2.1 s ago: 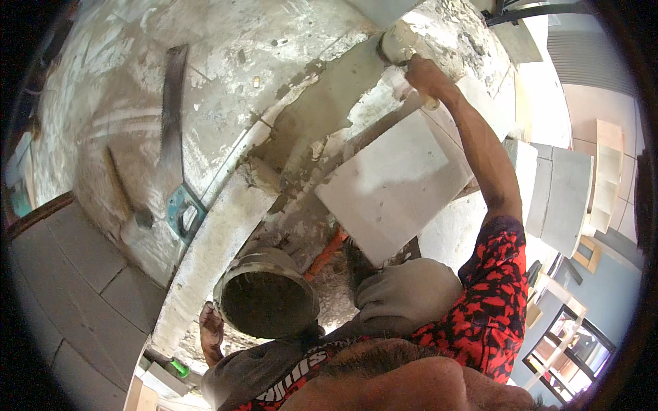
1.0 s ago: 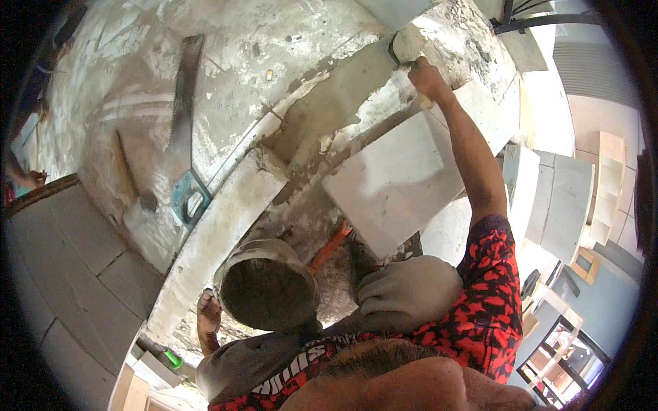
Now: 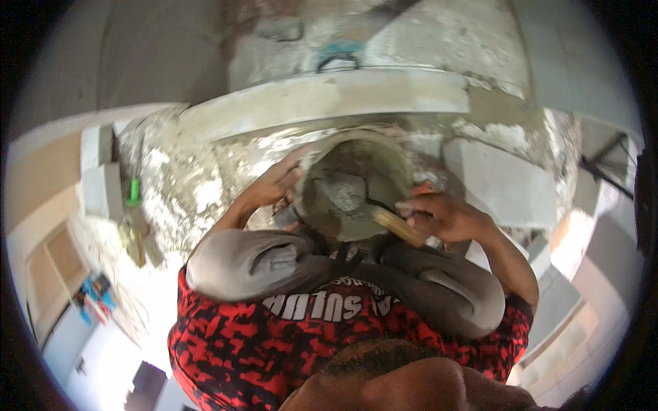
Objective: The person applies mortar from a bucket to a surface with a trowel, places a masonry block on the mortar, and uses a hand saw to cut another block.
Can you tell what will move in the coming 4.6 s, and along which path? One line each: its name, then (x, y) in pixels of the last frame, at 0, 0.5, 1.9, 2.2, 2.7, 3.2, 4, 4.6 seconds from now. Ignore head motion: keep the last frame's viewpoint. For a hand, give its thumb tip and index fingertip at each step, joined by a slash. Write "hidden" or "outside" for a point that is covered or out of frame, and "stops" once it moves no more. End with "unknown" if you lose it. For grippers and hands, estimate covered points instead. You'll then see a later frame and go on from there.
trowel with wooden handle: (365, 203) (371, 200) hidden hidden (361, 190) (411, 183) (406, 190) (408, 222)
mortar bucket: (355, 187) (348, 171) (348, 171) (348, 171) (348, 171) (378, 193) (397, 186) (379, 191)
left hand: (301, 170)/(308, 146) (294, 143)/(304, 127) (476, 209)/(496, 211) (471, 219)/(489, 216) (291, 187)/(268, 168) (352, 183)/(347, 149) (378, 176)/(372, 141) (349, 171)/(346, 135)
right hand: (415, 226)/(404, 205) (525, 225)/(527, 220) (544, 203)/(548, 214) (541, 174)/(553, 167) (386, 213)/(369, 193) (445, 198)/(439, 172) (419, 223)/(418, 199) (440, 246)/(426, 223)

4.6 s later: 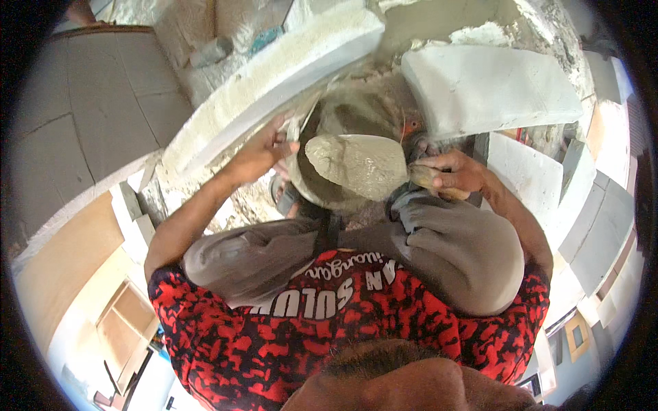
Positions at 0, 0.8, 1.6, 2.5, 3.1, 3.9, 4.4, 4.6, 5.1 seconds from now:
trowel with wooden handle: (382, 170) (501, 12) (498, 12) (458, 82) (375, 121) (406, 150) (519, 20) (508, 12) (516, 21)
mortar bucket: (347, 149) (324, 154) (333, 150) (351, 148) (358, 145) (347, 147) (344, 153) (348, 153) (359, 151)
left hand: (298, 144)/(291, 112) (269, 155)/(274, 116) (280, 152)/(284, 115) (304, 144)/(297, 108) (321, 134)/(315, 105) (306, 135)/(303, 106) (297, 147)/(299, 112) (301, 145)/(306, 111) (314, 141)/(319, 108)
right hand: (431, 184)/(414, 164) (494, 19)/(490, 21) (487, 16)/(486, 17) (518, 136)/(496, 96) (414, 140)/(391, 114) (466, 172)/(439, 149) (517, 43)/(511, 39) (496, 16)/(502, 20) (504, 21)/(502, 22)

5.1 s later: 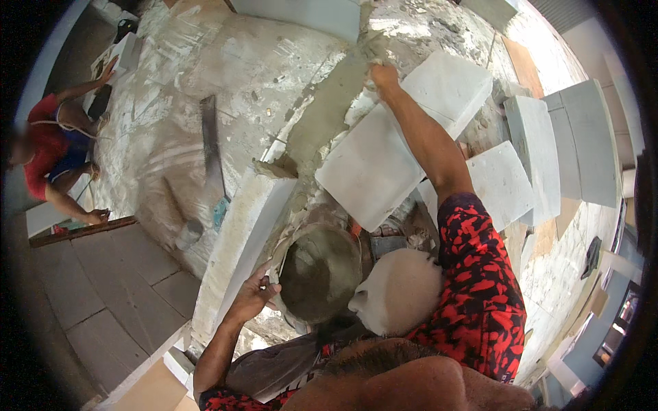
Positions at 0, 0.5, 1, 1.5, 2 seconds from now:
trowel with wooden handle: (376, 53) (354, 48) (354, 55) (353, 55) (348, 45)
right hand: (368, 65)/(369, 65) (349, 59)/(363, 54) (346, 61)/(365, 52) (355, 60)/(357, 53) (330, 46)/(354, 45)

